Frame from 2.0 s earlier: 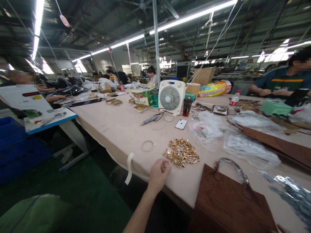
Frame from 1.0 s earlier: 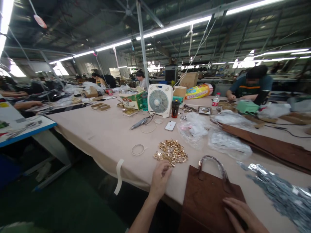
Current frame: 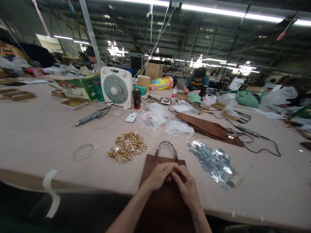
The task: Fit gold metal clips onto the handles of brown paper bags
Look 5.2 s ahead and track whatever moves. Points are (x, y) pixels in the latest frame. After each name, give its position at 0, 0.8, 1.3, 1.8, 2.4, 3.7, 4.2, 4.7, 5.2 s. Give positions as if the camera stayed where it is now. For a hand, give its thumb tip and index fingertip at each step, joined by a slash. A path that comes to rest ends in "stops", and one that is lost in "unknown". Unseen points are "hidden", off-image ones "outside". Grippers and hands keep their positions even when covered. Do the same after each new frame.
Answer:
gold metal clip: hidden (175, 168) (175, 168) (175, 170) (176, 172) hidden hidden hidden (181, 184)
thin white tape roll: (84, 151) (84, 151) (84, 151) (84, 151) (84, 151) (84, 151) (91, 149) (157, 163) (159, 165)
left hand: (174, 166)/(179, 167) (174, 167)/(177, 166) (175, 168)/(177, 166) (175, 169)/(177, 169) (177, 173)/(181, 171) (101, 154)/(102, 148) (91, 156)/(96, 153) (157, 175)/(160, 174) (159, 178)/(164, 176)
right hand: (174, 173)/(172, 167) (177, 171)/(177, 169) (177, 171)/(176, 172) (178, 173)/(177, 174) (181, 170)/(177, 173) unknown

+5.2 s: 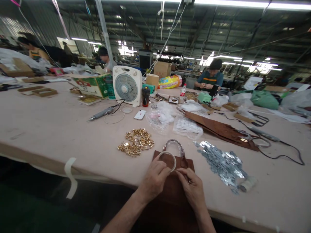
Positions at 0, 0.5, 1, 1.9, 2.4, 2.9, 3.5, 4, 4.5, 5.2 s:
gold metal clip: (189, 182) (188, 184) (188, 185) hidden hidden hidden hidden (199, 174) (197, 171) (195, 166)
thin white tape roll: (167, 162) (164, 162) hidden hidden hidden hidden (96, 141) stops
left hand: (167, 173)/(172, 172) (170, 176)/(178, 171) (174, 175)/(175, 174) (175, 171)/(176, 170) (110, 131)/(114, 129) (100, 141)/(101, 131) (148, 151)/(150, 144) (199, 178)/(205, 173) (196, 174)/(200, 175) (194, 165)/(191, 156)

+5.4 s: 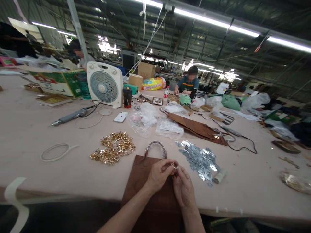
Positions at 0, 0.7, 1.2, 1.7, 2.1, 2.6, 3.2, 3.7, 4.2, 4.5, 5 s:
left hand: (174, 167)/(176, 163) (174, 167)/(173, 165) (173, 166)/(172, 164) (174, 167)/(173, 165) (173, 165)/(171, 164) (175, 167)/(174, 167) (176, 170)/(172, 168) (178, 175)/(175, 169) (177, 175)/(177, 167) (173, 171)/(177, 166) (172, 169)/(174, 166)

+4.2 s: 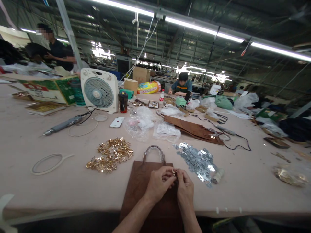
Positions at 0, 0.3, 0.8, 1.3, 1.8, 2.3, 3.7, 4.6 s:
gold metal clip: (174, 173) (174, 170) (172, 171) (174, 172) (169, 174) (167, 173) (160, 168) (158, 166)
brown bag with handles: (160, 206) (160, 206) (160, 206) (160, 206) (151, 200) (150, 193) stops
left hand: (177, 178)/(176, 171) (172, 175)/(176, 169) (171, 173)/(173, 169) (157, 164)/(157, 159) (139, 165)/(136, 155) (145, 159)/(152, 162) stops
right hand: (178, 170)/(173, 171) (176, 172)/(174, 166) (174, 174)/(172, 168) (174, 174)/(174, 167) (169, 177)/(169, 169) (167, 176)/(166, 170) (164, 171)/(160, 163) (162, 172)/(156, 164)

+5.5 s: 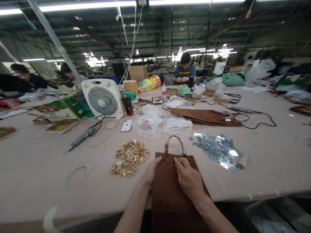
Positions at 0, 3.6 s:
brown bag with handles: (174, 190) (175, 177)
left hand: (163, 158)/(173, 159) (167, 175)/(163, 164)
right hand: (179, 166)/(174, 158) (123, 161)/(123, 162)

